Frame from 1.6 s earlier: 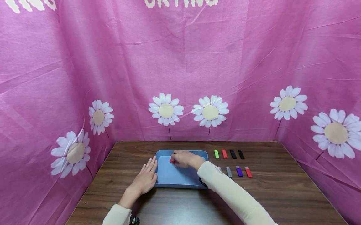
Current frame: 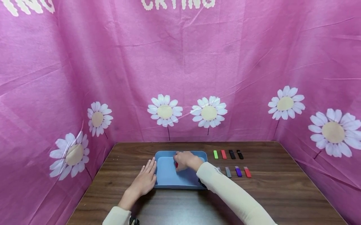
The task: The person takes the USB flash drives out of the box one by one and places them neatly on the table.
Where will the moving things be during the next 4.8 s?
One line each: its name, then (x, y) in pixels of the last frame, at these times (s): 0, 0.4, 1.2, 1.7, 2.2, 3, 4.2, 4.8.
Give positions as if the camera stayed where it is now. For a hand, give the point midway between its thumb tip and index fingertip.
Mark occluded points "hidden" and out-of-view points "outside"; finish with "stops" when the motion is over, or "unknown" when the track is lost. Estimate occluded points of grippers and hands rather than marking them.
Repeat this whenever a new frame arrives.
red USB flash drive: (177, 164) (178, 164) (185, 163) (190, 162) (204, 162) (225, 164) (249, 166) (257, 171)
right hand: (179, 169) (180, 169) (186, 167) (192, 167) (205, 165) (227, 165) (252, 169) (260, 173)

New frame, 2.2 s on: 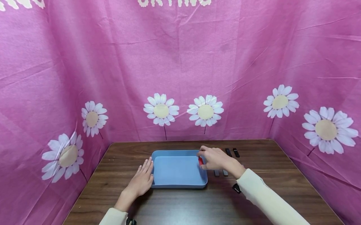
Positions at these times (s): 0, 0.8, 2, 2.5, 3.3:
red USB flash drive: (201, 161) (222, 162) (245, 165) (253, 169) (253, 169)
right hand: (202, 164) (224, 164) (248, 168) (256, 171) (256, 172)

